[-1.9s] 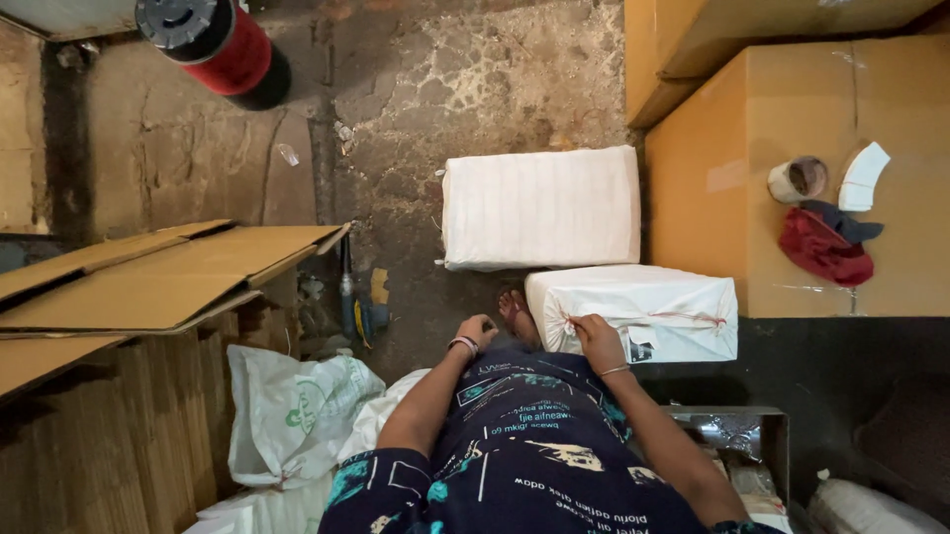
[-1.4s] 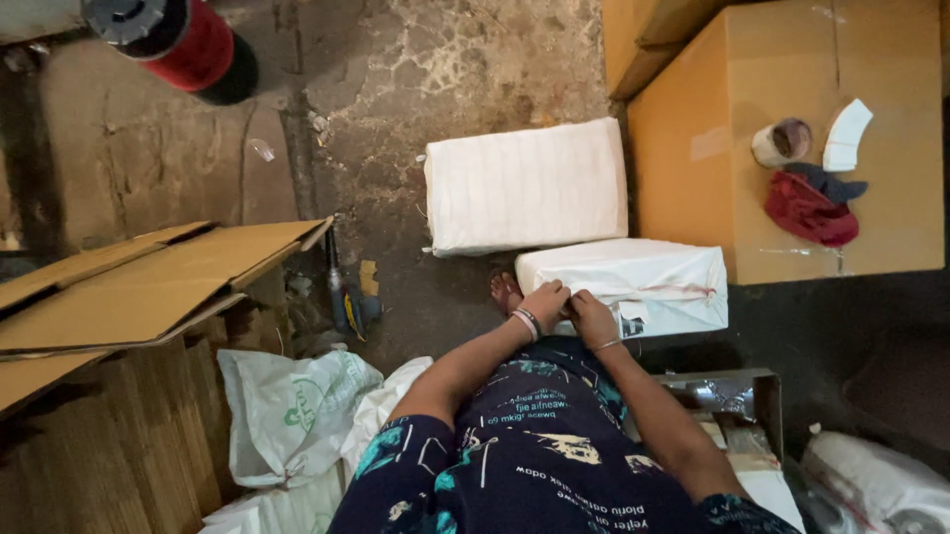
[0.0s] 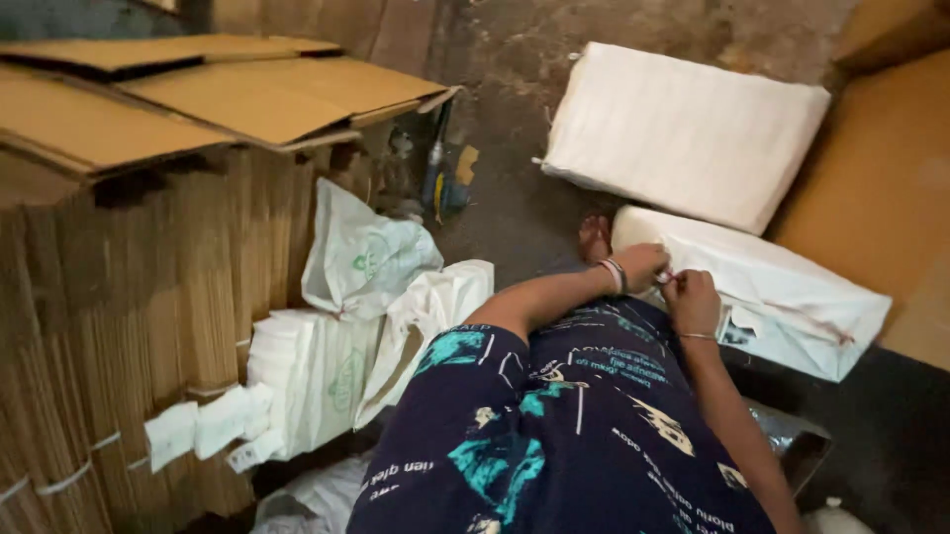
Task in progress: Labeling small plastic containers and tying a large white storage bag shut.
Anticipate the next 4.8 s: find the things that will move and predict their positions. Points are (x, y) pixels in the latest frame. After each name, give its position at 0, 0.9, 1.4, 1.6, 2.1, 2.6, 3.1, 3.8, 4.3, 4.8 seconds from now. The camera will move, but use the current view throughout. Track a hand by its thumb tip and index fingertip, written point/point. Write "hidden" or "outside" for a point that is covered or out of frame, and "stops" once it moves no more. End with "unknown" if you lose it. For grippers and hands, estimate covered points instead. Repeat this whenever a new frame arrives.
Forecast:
large white storage bag: (747, 291) (765, 279) (760, 280) (764, 280) (762, 287) (756, 290) (760, 290) (756, 298) stops
red tying string: (667, 273) (670, 271) (663, 267) (669, 268) (672, 272) (687, 281) (677, 273) (666, 273) stops
right hand: (669, 278)/(678, 277) (678, 285)/(689, 280) (676, 278)/(679, 272) (680, 277)/(684, 274) (673, 293)/(682, 287) (709, 315)/(723, 318) (681, 281)/(685, 276) (680, 269)/(682, 268) stops

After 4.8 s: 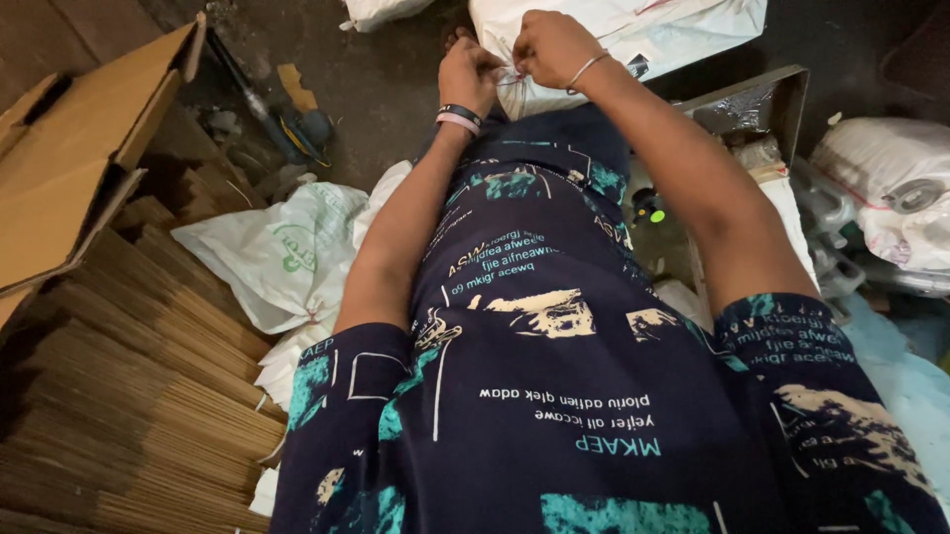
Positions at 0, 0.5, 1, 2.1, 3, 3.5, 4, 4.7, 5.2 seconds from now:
large white storage bag: (617, 33) (617, 34) (618, 32) outside (617, 19) (609, 25) (600, 35) (593, 39) (589, 43)
red tying string: (512, 74) (514, 71) (516, 69) (524, 65) (540, 65) (538, 66) stops
left hand: (500, 72)/(498, 64) (505, 71)/(498, 62) (502, 67)/(493, 61) (517, 65)/(521, 56) (532, 63)/(529, 59) (531, 62)/(524, 58) (525, 81)/(522, 69) (524, 80)/(520, 67) (525, 81)/(509, 60)
right hand: (521, 65)/(521, 62) (525, 79)/(528, 70) (527, 76)/(529, 68) (544, 73)/(542, 57) (544, 78)/(549, 74) (534, 81)/(536, 78) (542, 91)/(539, 86) (537, 77)/(536, 77) (537, 75)/(540, 79)

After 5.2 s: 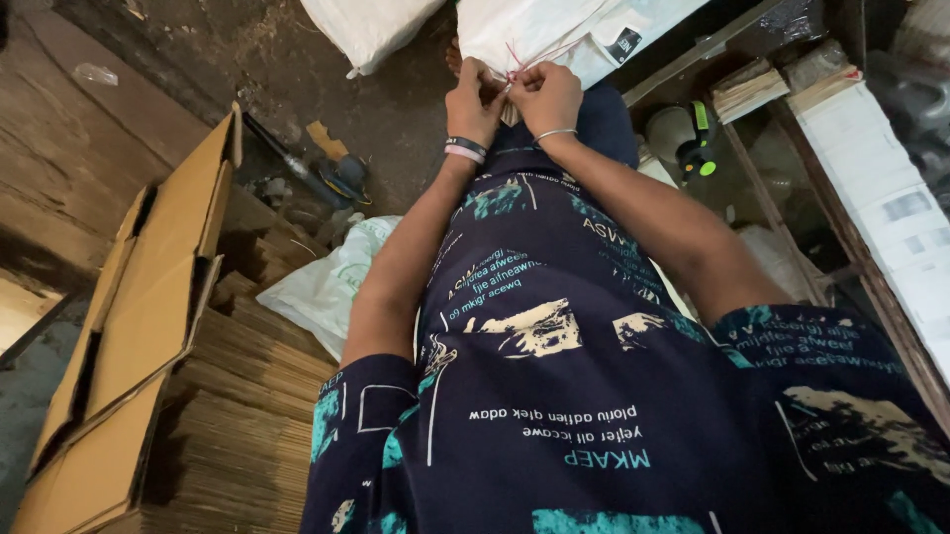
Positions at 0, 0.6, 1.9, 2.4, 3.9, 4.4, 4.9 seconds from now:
large white storage bag: (561, 30) (565, 26) (563, 26) outside outside outside outside
red tying string: (512, 76) (517, 76) (515, 82) (516, 78) (530, 47) stops
left hand: (506, 88)/(483, 75) (508, 93)/(483, 86) (507, 94)/(482, 84) (516, 83)/(491, 73) (539, 60)/(551, 51) (545, 66)/(550, 54) (554, 63)/(564, 62)
right hand: (517, 78)/(522, 80) (519, 85)/(524, 85) (520, 88)/(522, 80) (528, 80)/(535, 70) (552, 46)/(546, 37) (548, 62)/(549, 54) (550, 36)/(537, 40)

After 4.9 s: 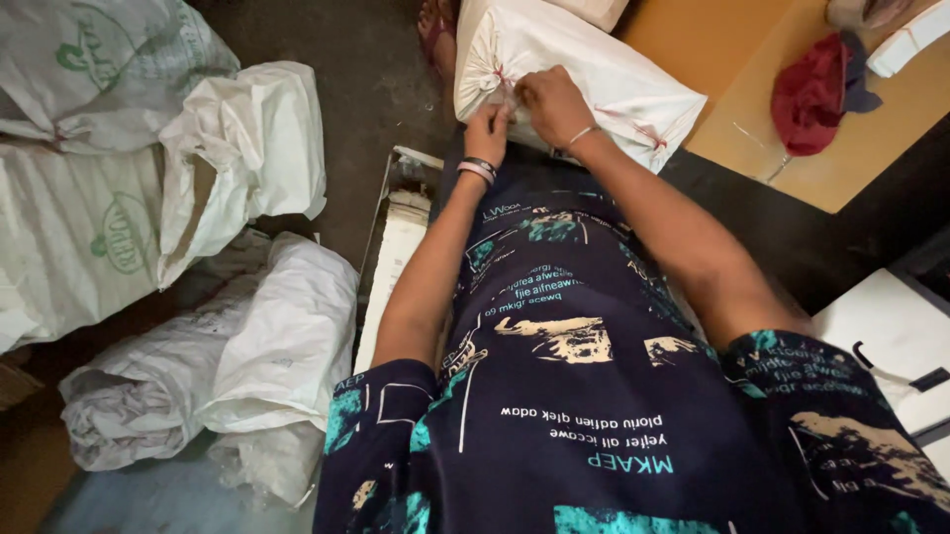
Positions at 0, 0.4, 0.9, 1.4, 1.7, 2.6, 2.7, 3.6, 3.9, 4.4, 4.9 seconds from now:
large white storage bag: (579, 77) (575, 78) (574, 71) (574, 75) (574, 80) (572, 85) (572, 87) (565, 84) (567, 83) (567, 81) (560, 90)
left hand: (503, 105)/(507, 113) (534, 99)/(542, 110) (511, 110)/(519, 127) (540, 108)/(550, 113) (527, 111)/(537, 119) (500, 76)/(481, 75) (497, 83)/(493, 82) (491, 96)/(490, 93) (463, 93)/(463, 84) (490, 119)/(495, 107) (503, 122)/(506, 111)
right hand: (531, 84)/(522, 76) (530, 86)/(538, 81) (521, 80)/(524, 78) (551, 78)/(541, 84) (540, 96)/(532, 92) (520, 59)/(524, 56) (522, 59)/(517, 49) (508, 79)/(511, 73) (496, 86)/(503, 80) (503, 95)/(509, 87) (516, 89)/(517, 78)

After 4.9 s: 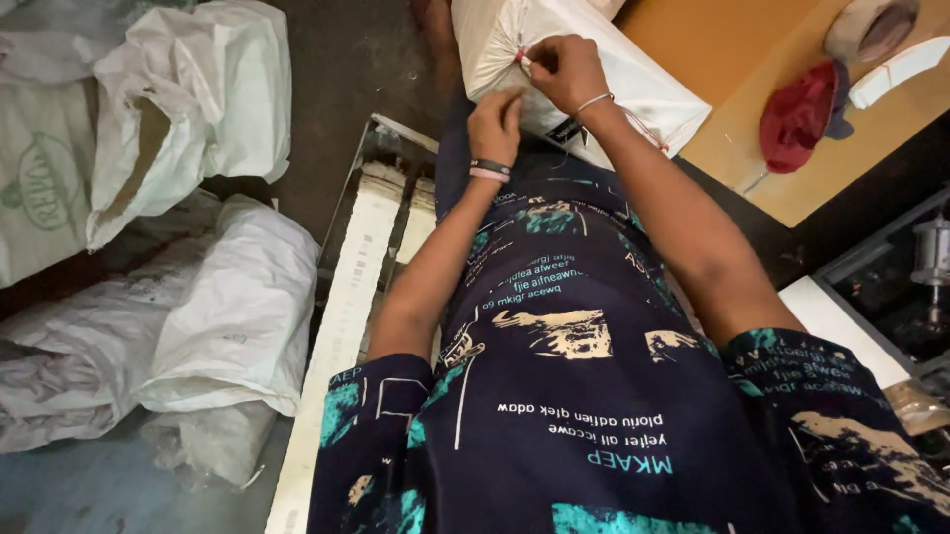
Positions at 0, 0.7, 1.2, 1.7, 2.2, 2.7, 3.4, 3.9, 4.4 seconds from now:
large white storage bag: (579, 74) (588, 80) (587, 82) (585, 77) (589, 80) (590, 88) (588, 73) (598, 77) (598, 77)
left hand: (516, 100)/(520, 89) (514, 56)/(509, 49) (509, 56)/(506, 47) (509, 54)/(506, 51) (510, 56)/(505, 51) (509, 57)/(507, 49) (514, 64)/(510, 55) (511, 49)/(510, 50) (507, 56)/(501, 54)
right hand: (533, 66)/(533, 54) (533, 70)/(526, 51) (529, 66)/(521, 50) (530, 75)/(537, 47) (527, 78)/(518, 54) (536, 79)/(518, 57) (526, 79)/(536, 50) (530, 82)/(541, 46) (562, 57)/(562, 34)

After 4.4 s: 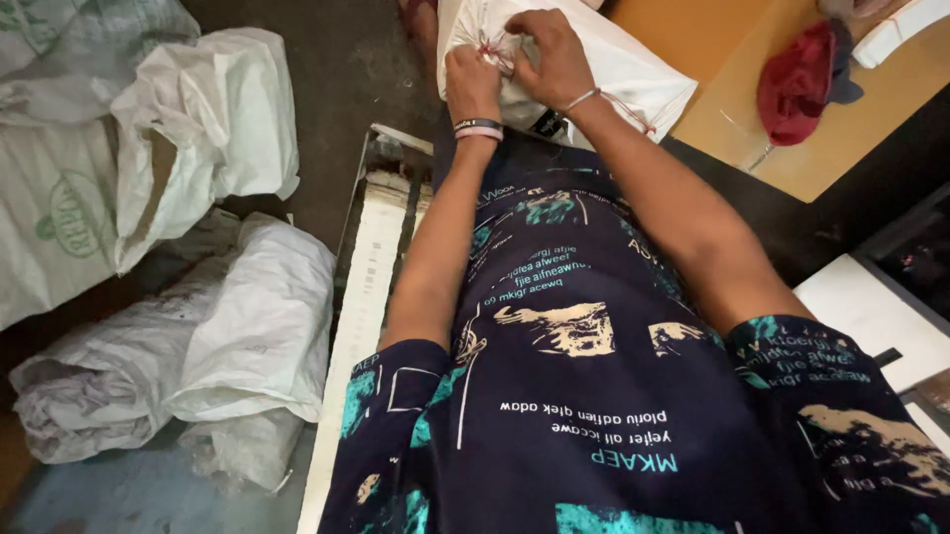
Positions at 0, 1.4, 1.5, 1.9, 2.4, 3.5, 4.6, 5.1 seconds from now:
large white storage bag: (567, 65) (576, 60) (589, 55) (607, 72) (596, 63) (594, 55) stops
red tying string: (490, 52) (509, 62) (518, 50) (552, 68) (520, 65) (504, 52) (500, 37) (500, 45)
left hand: (478, 54)/(472, 53) (462, 49)/(457, 50) (481, 40)/(476, 39) (490, 43)/(489, 52) (475, 66)/(470, 64) (480, 52)/(488, 65) (493, 42)/(484, 35) (494, 53)/(487, 55)
right hand: (523, 49)/(520, 26) (536, 69)/(538, 52) (544, 71)/(551, 60) (597, 108)/(600, 97) (552, 106)/(552, 95) (515, 50)/(521, 48) (509, 37)/(524, 21) (510, 45)/(514, 31)

